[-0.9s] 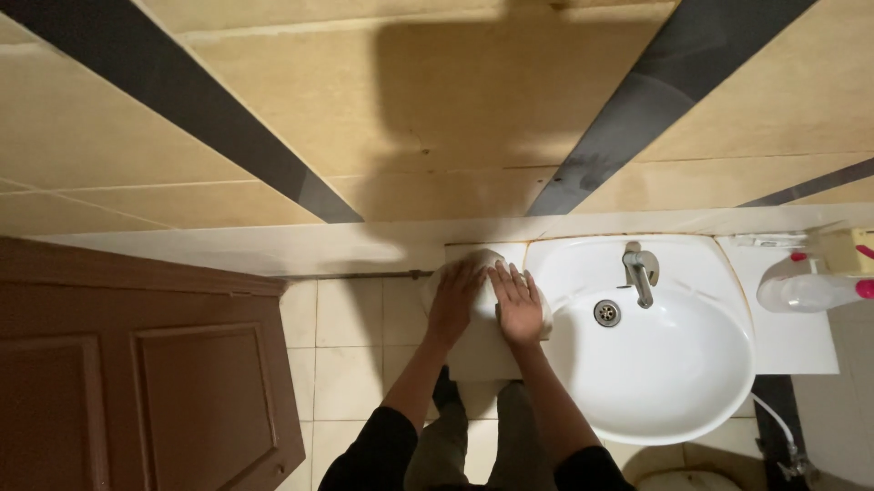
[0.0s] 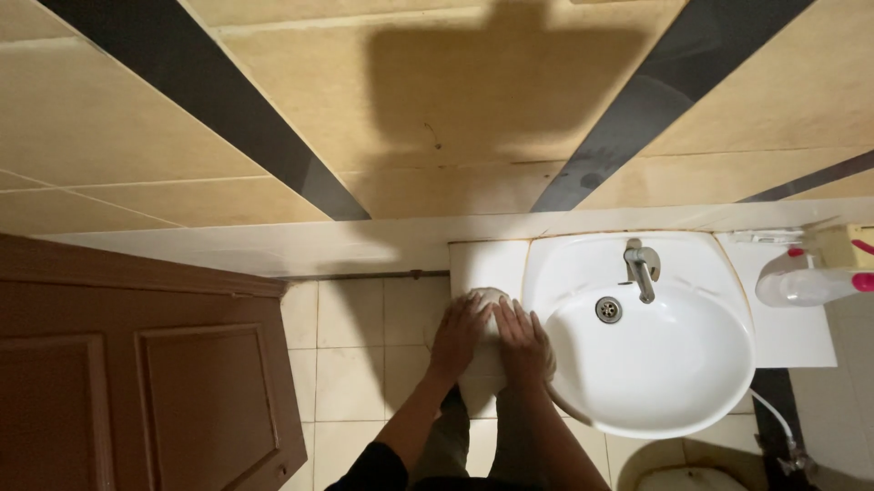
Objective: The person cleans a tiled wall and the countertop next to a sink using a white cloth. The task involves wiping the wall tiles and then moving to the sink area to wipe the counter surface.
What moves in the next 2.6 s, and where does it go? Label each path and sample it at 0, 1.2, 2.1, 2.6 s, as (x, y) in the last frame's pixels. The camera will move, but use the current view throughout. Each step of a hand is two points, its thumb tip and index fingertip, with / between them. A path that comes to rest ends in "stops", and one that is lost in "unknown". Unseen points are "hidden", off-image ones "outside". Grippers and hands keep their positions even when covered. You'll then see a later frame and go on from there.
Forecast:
white cloth: (490, 336) (488, 337) (486, 349) (483, 298)
left hand: (473, 328)/(488, 304) (471, 328)/(486, 306) (461, 354)/(483, 326) (470, 294)/(483, 270)
right hand: (506, 330)/(499, 303) (508, 334)/(496, 305) (503, 361)/(492, 329) (499, 305)/(493, 271)

